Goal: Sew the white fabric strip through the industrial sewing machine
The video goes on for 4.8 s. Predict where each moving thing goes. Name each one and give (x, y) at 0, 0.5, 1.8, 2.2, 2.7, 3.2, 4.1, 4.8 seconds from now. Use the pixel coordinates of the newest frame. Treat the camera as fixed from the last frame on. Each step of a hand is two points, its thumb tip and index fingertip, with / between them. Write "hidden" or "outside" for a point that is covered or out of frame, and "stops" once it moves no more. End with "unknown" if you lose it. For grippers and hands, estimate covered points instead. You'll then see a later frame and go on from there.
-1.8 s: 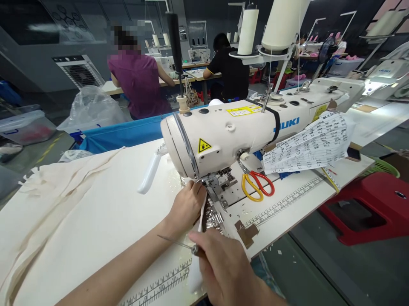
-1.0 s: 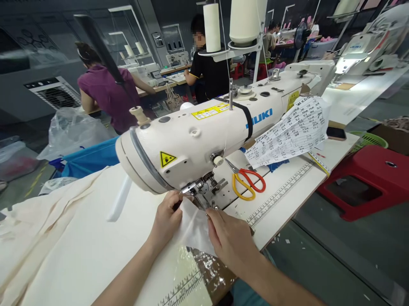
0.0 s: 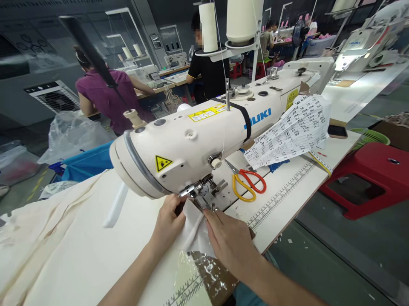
wooden-handled awl: (204, 213) (204, 212) (238, 261) (234, 251) (228, 249) (219, 239) (237, 228) (246, 224)
white fabric strip: (194, 229) (193, 229) (219, 258) (220, 256) (216, 246) (209, 237) (208, 230) (186, 207)
left hand: (187, 204)/(190, 203) (186, 202)/(184, 210) (196, 227)/(200, 206) (198, 227)/(200, 205) (206, 237)/(205, 213) (198, 225)/(199, 205) (202, 227)/(202, 208) (205, 233)/(204, 210)
right hand: (211, 222)/(204, 212) (211, 223)/(205, 212) (252, 268)/(233, 254) (244, 256)/(230, 243) (237, 253)/(221, 240) (227, 244)/(213, 234) (237, 233)/(229, 225) (242, 228)/(236, 221)

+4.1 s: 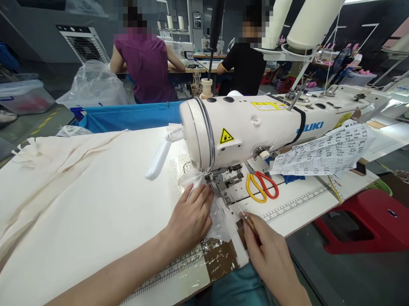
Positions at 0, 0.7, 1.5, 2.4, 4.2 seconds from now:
wooden-handled awl: (247, 221) (256, 220) (254, 220) (215, 208) (192, 236)
white fabric strip: (216, 214) (200, 188) (194, 179) (191, 174) hidden
left hand: (213, 210)/(214, 194) (214, 216)/(216, 196) (214, 216)/(215, 196) (207, 203)/(210, 188) (39, 299)/(55, 293)
right hand: (247, 225)/(239, 216) (252, 223)/(245, 215) (253, 224)/(250, 209) (216, 216)/(209, 208) (184, 246)/(180, 226)

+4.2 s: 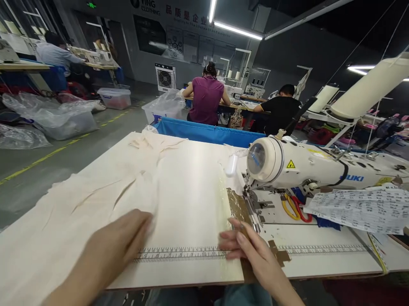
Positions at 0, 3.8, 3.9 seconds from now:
wooden-handled awl: (242, 228) (296, 290) (296, 288)
white fabric strip: (144, 196) (268, 250) (268, 250)
left hand: (147, 225)/(148, 228) (251, 223)/(252, 209) (251, 222)/(252, 209)
right hand: (240, 231)/(229, 220) (285, 281)/(271, 277) (284, 279)/(271, 275)

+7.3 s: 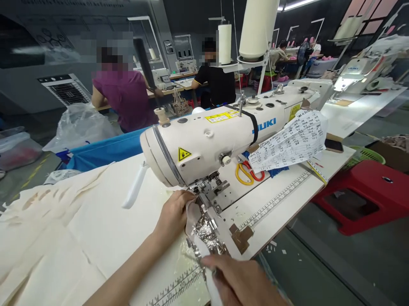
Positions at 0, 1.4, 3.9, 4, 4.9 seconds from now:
wooden-handled awl: (211, 266) (209, 213) hidden (249, 255) (228, 233)
white fabric strip: (197, 238) (206, 229) (227, 258) (227, 258) (215, 251)
left hand: (193, 199)/(195, 201) (195, 200)/(196, 198) (192, 210)/(200, 200) (191, 210)/(201, 200) (189, 209)/(200, 199)
right hand: (222, 267)/(205, 253) (213, 215)/(208, 210) unknown

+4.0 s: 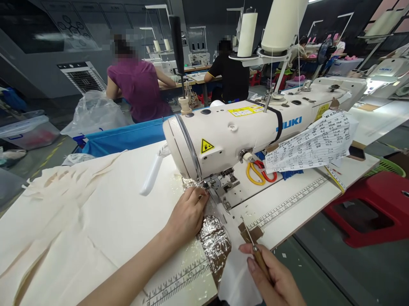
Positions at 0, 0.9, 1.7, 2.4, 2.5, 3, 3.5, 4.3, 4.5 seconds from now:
wooden-handled awl: (258, 254) (238, 231) (227, 225) (227, 218) (224, 214) (220, 210) (218, 209) (218, 210) (227, 224)
white fabric strip: (235, 255) (224, 247) (214, 245) (208, 224) (208, 223) (207, 219) (207, 220) (206, 221) (210, 231)
left hand: (201, 203)/(210, 195) (199, 202)/(210, 194) (200, 204)/(209, 194) (204, 192)/(203, 198) (204, 191)/(203, 198) (203, 192)/(202, 199) (204, 191)/(205, 194) (200, 194)/(207, 197) (199, 201)/(211, 199)
right hand: (248, 256)/(239, 247) (232, 232)/(223, 228) (224, 228)/(215, 220) (228, 225)/(222, 212) (228, 218)/(222, 207) (225, 215)/(217, 206) (223, 213)/(216, 204) (222, 214)/(217, 204) (232, 231)/(225, 218)

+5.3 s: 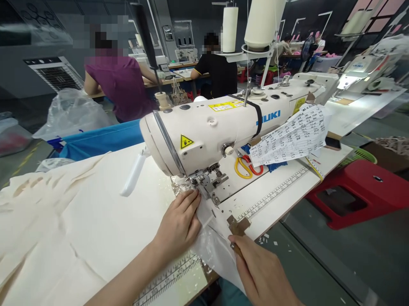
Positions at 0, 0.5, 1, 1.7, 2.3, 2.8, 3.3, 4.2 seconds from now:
wooden-handled awl: (233, 245) (225, 232) (220, 232) (213, 219) (231, 226) (241, 220) (242, 220) (216, 231)
white fabric strip: (216, 242) (217, 239) (213, 232) (201, 225) (209, 219) (188, 194) (180, 190) (175, 181)
left hand: (196, 213)/(205, 194) (199, 217)/(206, 194) (200, 222)/(208, 200) (188, 201)/(196, 192) (201, 215)/(204, 198) (205, 218)/(205, 200) (207, 221)/(206, 201) (200, 209)/(200, 193)
right hand: (240, 252)/(226, 240) (236, 238)/(223, 230) (229, 237)/(215, 228) (216, 225)/(207, 220) (232, 229)/(222, 221) (237, 221)/(231, 218) (236, 222)/(230, 218) (212, 230)/(201, 223)

